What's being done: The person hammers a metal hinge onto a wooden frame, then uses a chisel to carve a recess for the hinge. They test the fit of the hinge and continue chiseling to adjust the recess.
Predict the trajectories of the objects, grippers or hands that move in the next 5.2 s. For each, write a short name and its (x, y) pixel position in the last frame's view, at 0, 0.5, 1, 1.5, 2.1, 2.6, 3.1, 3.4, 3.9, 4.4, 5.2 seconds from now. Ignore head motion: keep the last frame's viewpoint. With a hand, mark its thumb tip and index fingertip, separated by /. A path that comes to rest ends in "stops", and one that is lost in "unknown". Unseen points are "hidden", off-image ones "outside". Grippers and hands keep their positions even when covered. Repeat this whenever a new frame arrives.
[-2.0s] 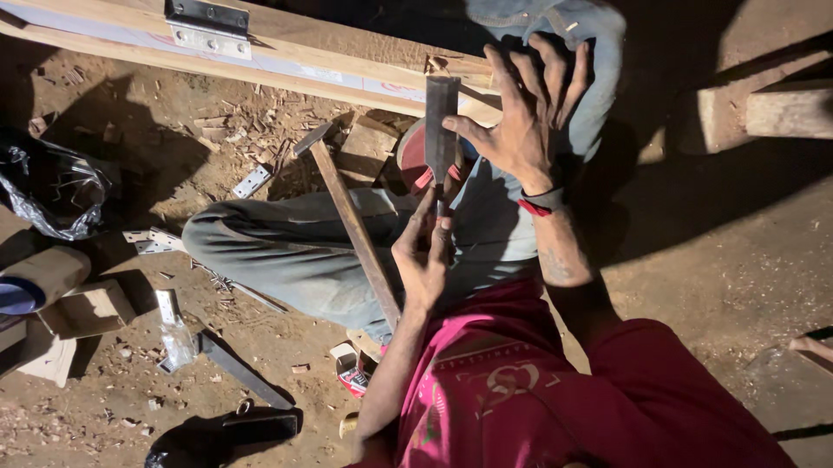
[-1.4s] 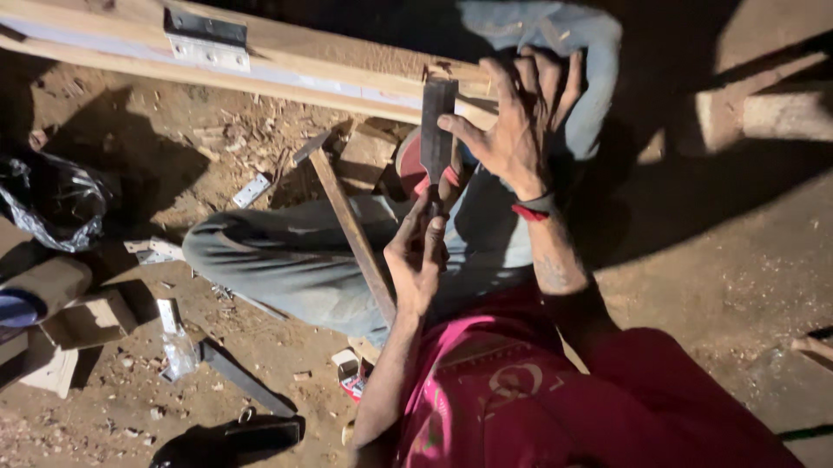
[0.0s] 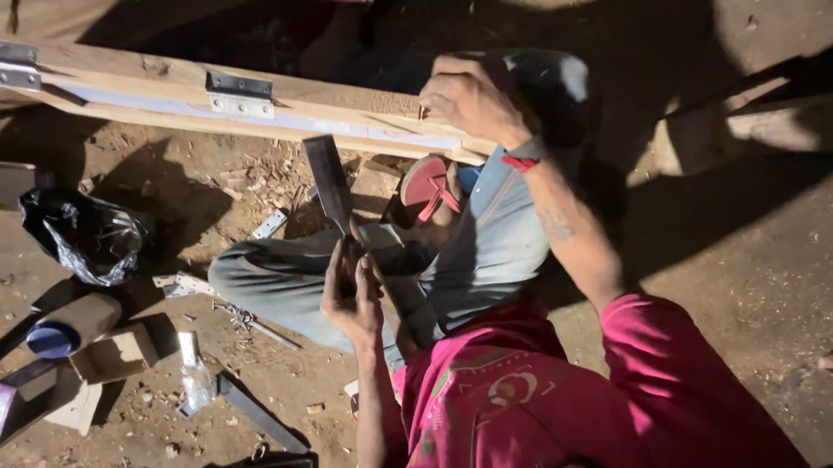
wide chisel with orange handle: (342, 224) (344, 215) (441, 210) (444, 211) (451, 206) (449, 201) (423, 209) (427, 210) (430, 205) (428, 198) (422, 199)
wooden frame with hinges: (241, 101) (251, 101) (276, 107) (278, 106) (281, 106) (279, 104) (259, 102) (263, 104) (268, 105) (255, 104) (257, 104)
left hand: (362, 260)/(341, 240) (373, 263)/(344, 232) (443, 261)/(431, 227) (441, 269)/(436, 228) (450, 258)/(443, 224) (452, 244)/(443, 217) (435, 252)/(419, 223) (431, 254)/(417, 226) (433, 248)/(419, 219) (431, 238)/(419, 214) (427, 236)/(416, 213)
right hand: (425, 102)/(425, 98) (425, 205)/(404, 195) (483, 158)/(491, 100) (458, 170)/(492, 105) (454, 162)/(488, 105) (456, 155)/(489, 101) (463, 156)/(489, 103) (443, 163)/(482, 92) (436, 159)/(477, 104) (437, 156)/(477, 105) (433, 149)/(474, 104)

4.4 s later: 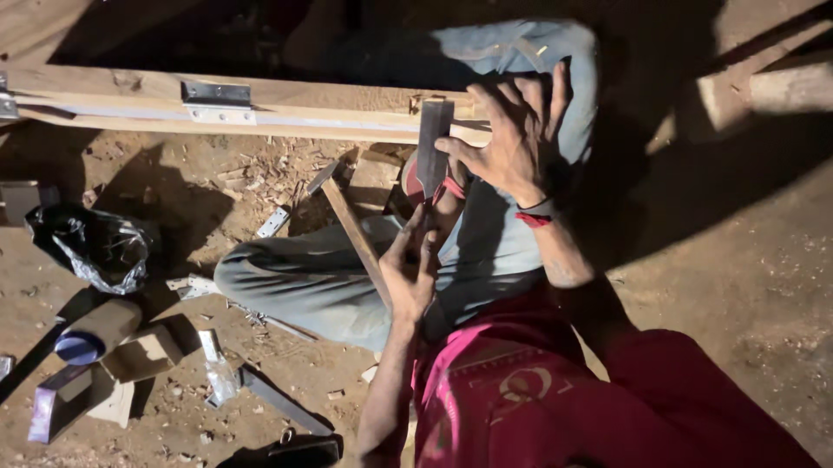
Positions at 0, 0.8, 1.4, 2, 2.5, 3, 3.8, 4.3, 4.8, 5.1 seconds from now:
wide chisel with orange handle: (428, 190) (422, 190) (361, 240) (396, 123) (501, 78) (497, 75) (450, 54) (434, 69) (419, 33) (410, 95)
hammer with wooden handle: (358, 241) (358, 241) (358, 241) (358, 241) (374, 252) (374, 254) (341, 266) (306, 191) (304, 192) (293, 249)
left hand: (433, 232)/(420, 207) (430, 230)/(418, 205) (382, 291)/(366, 244) (331, 196)/(346, 143) (379, 225)/(349, 210) (375, 225)/(350, 210) (345, 247)/(302, 211) (297, 209)/(299, 145) (290, 222)/(296, 147) (321, 240)/(267, 205)
right hand: (434, 146)/(475, 85) (429, 138)/(472, 84) (433, 139)/(420, 90) (454, 192)/(435, 153) (543, 31)/(539, 42) (558, 14)/(556, 37) outside/(453, 16) outside/(416, 8) outside unknown

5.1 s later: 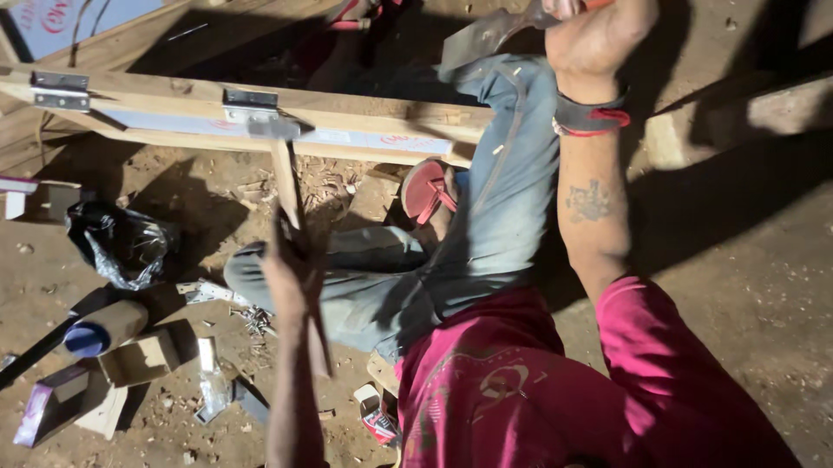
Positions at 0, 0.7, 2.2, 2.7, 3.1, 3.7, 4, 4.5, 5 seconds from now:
wide chisel with orange handle: (405, 114) (388, 215) (298, 184) stops
hammer with wooden handle: (297, 234) (359, 249) stops
loose metal hinge: (279, 231) (279, 231) hidden (341, 190) (436, 135) (436, 129) (438, 130) (438, 132) (432, 167)
wooden frame with hinges: (251, 113) (251, 113) (250, 125) (267, 128) (275, 130) (263, 129) stops
left hand: (322, 234)/(278, 198) (385, 239)/(396, 232) (296, 202)/(288, 198) (328, 192)/(324, 191) (427, 140)/(409, 141) (424, 129)/(420, 142) (419, 128)/(419, 140) (433, 136)/(425, 141) (439, 170)/(423, 170)

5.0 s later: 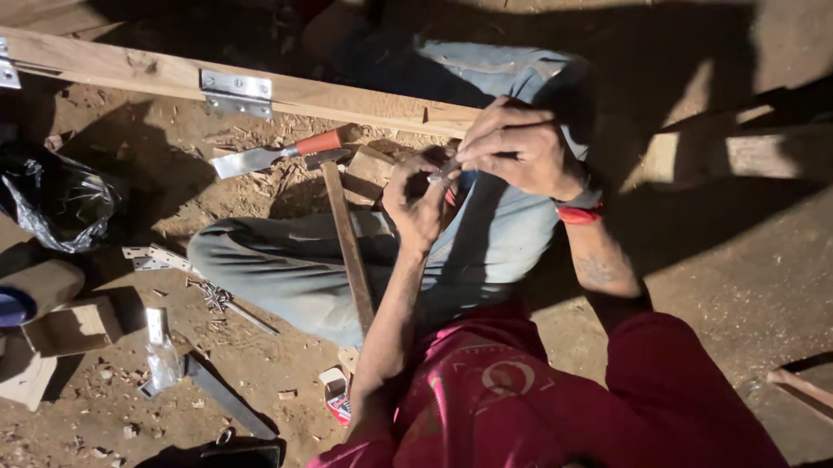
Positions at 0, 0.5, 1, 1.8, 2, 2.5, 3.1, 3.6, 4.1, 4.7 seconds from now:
loose metal hinge: (445, 170) (448, 187) (448, 191) (447, 189) (451, 137) (439, 119) (448, 124) (452, 127) (444, 134) (441, 134)
wooden frame with hinges: (241, 88) (241, 88) (241, 88) (241, 88) (241, 88) (241, 88) (245, 86) (248, 88) (270, 94) (272, 92)
left hand: (451, 172)/(434, 170) (453, 185)/(436, 180) (459, 187)/(443, 181) (455, 185)/(442, 176) (448, 149)/(441, 147) (435, 124)/(429, 136) (437, 124)/(433, 140) (435, 124)/(435, 140) (453, 133)/(437, 142) (463, 131)/(403, 138)
right hand: (466, 169)/(463, 155) (461, 200)/(461, 182) (454, 193)/(453, 186) (454, 195)/(460, 179) (462, 129)/(464, 114) (447, 113)/(442, 89) (440, 111)/(437, 105) (440, 115)/(441, 102) (425, 115)/(433, 99) (430, 113)/(432, 104)

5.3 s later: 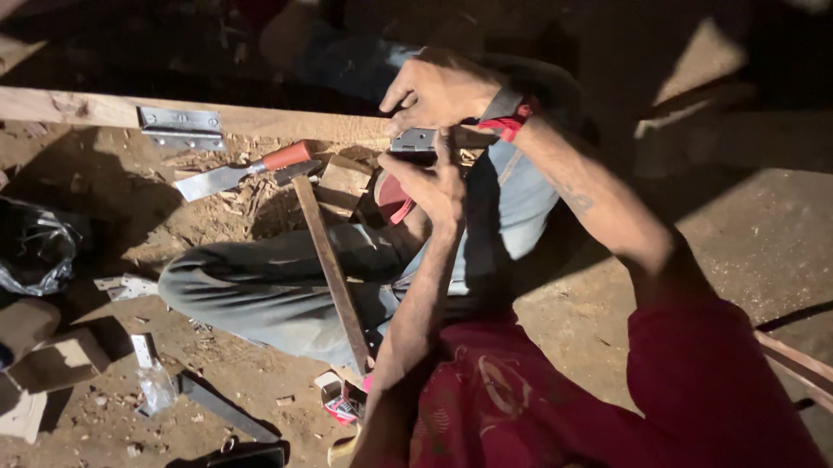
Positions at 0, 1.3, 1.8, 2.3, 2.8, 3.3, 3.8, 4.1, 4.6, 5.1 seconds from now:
wide chisel with orange handle: (245, 170) (245, 170) (245, 170) (246, 172) (332, 259) (423, 214) (430, 216) (429, 208) (432, 203) (403, 218)
loose metal hinge: (414, 140) (395, 225) (240, 212) (263, 219) (285, 225) stops
wooden frame with hinges: (215, 121) (191, 125) (193, 118) (184, 114) (208, 115) (214, 114) (222, 114) (226, 112) (218, 109) (212, 111)
left hand: (443, 136)/(391, 144) (382, 225)/(388, 210) (266, 188)/(253, 187) (252, 139)/(228, 146) (363, 290)/(324, 269) (430, 255)/(417, 222) (431, 267)/(425, 225) (429, 261)/(425, 218) (437, 240)/(427, 211) (415, 264)/(401, 226)
right hand: (394, 131)/(388, 107) (415, 226)/(402, 193) (461, 140)/(468, 108) (458, 142)/(467, 107) (458, 144)/(473, 108) (464, 139)/(475, 103) (468, 142)/(476, 111) (468, 140)/(476, 108) (471, 137)/(477, 104) (459, 140)/(475, 102)

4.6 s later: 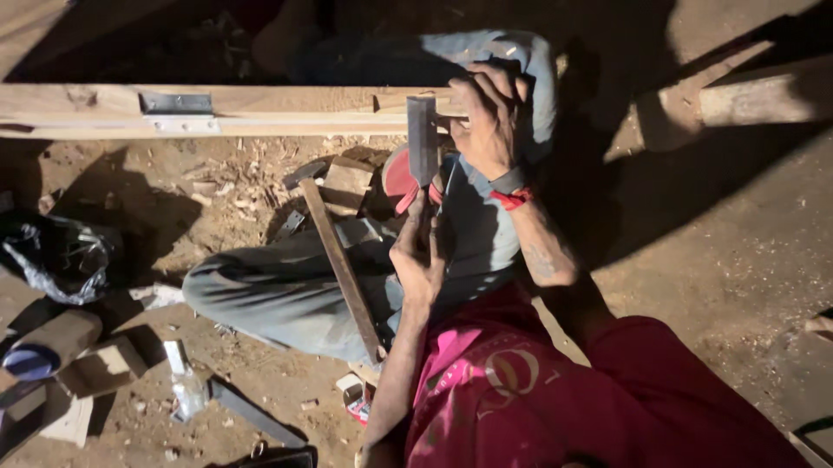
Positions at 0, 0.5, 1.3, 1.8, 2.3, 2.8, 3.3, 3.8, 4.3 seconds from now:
wide chisel with orange handle: (423, 186) (396, 203) (413, 195) (401, 202) (397, 194) (399, 199) (391, 203) (391, 191) (350, 215)
wooden frame with hinges: (211, 110) (207, 113) (210, 115) (197, 117) stops
left hand: (431, 223)/(419, 195) (411, 248)/(394, 211) (418, 237)/(409, 206) (410, 232)/(399, 206) (404, 228)/(393, 201) (404, 240)/(397, 211) (399, 237)/(387, 210) (399, 222)/(387, 195) (368, 244)/(348, 223)
right hand: (456, 118)/(454, 82) (444, 122)/(453, 80) (442, 124)/(442, 90) (444, 124)/(441, 91) (429, 118)/(435, 90) (431, 116)/(437, 86) (433, 120)/(434, 88) (434, 121)/(432, 87) (422, 104)/(421, 89)

